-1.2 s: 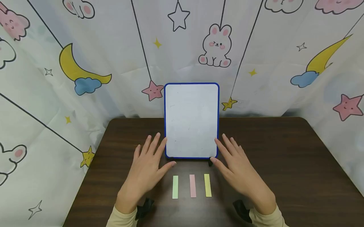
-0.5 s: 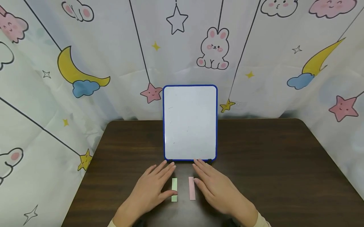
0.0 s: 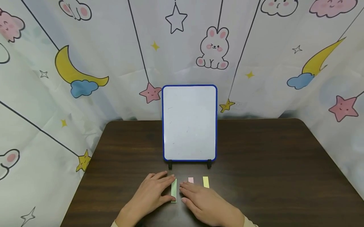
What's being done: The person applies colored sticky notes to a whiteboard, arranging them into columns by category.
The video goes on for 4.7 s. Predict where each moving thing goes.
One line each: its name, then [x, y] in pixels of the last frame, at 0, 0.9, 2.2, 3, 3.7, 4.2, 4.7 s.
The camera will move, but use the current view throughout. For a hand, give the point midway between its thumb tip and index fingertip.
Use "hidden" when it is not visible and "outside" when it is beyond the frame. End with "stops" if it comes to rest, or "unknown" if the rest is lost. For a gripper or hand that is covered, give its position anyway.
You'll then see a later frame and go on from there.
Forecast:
green sticky note: [174, 190] [174, 189] [174, 186] [174, 185] [174, 181] [172, 175] [173, 167]
left hand: [176, 190] [175, 191] [174, 187] [174, 185] [171, 186] [173, 178] [174, 167]
right hand: [181, 195] [176, 202] [175, 200] stops

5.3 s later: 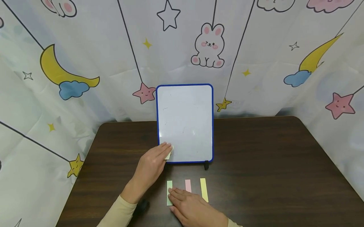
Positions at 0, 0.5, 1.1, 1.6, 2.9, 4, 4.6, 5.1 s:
green sticky note: [169, 154] [167, 140] [166, 130] [166, 124] [167, 125] [168, 125] [168, 122] [166, 121]
left hand: [169, 153] [167, 137] [166, 127] [166, 121] [167, 122] [169, 124] [170, 129] [170, 133]
right hand: [169, 205] [169, 204] [169, 204] [169, 205] [175, 191] [202, 158] unknown

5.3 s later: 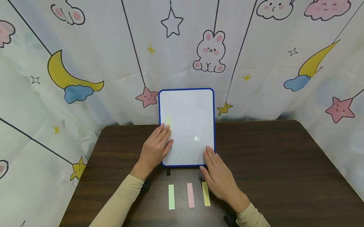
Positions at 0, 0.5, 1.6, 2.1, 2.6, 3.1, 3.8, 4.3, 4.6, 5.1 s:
left hand: [172, 137] [173, 136] [172, 163] [171, 183] [173, 193] [173, 197] stops

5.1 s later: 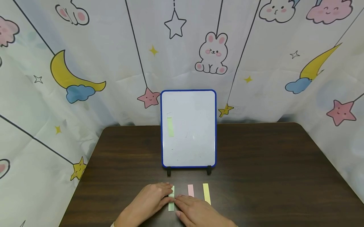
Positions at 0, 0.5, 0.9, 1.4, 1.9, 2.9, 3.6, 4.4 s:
green sticky note: [172, 197] [171, 197] [172, 194] [171, 193] [171, 193] [169, 186] [168, 183] [168, 179]
left hand: [175, 199] [173, 202] [172, 196] [171, 197] [171, 197] [171, 186] [168, 181] [168, 179]
right hand: [175, 208] [174, 208] [174, 208] [172, 215] stops

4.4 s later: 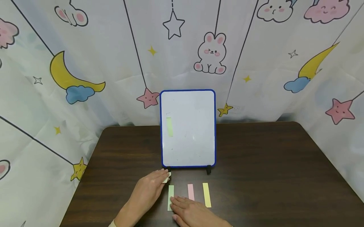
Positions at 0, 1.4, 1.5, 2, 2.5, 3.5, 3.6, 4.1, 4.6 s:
green sticky note: [167, 178] [169, 164] [169, 163] [170, 158] [170, 152] [171, 149] stops
left hand: [168, 179] [168, 164] [169, 163] [169, 158] [169, 153] [171, 150] stops

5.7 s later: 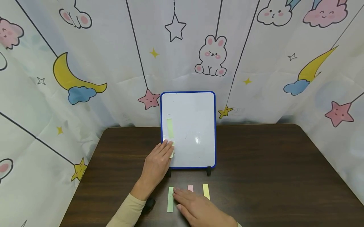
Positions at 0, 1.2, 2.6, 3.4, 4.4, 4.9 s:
left hand: [173, 153] [174, 153] [175, 158] [176, 161] [176, 161] [181, 167]
right hand: [175, 202] [208, 162] [208, 162] [208, 163] [207, 165] [208, 171]

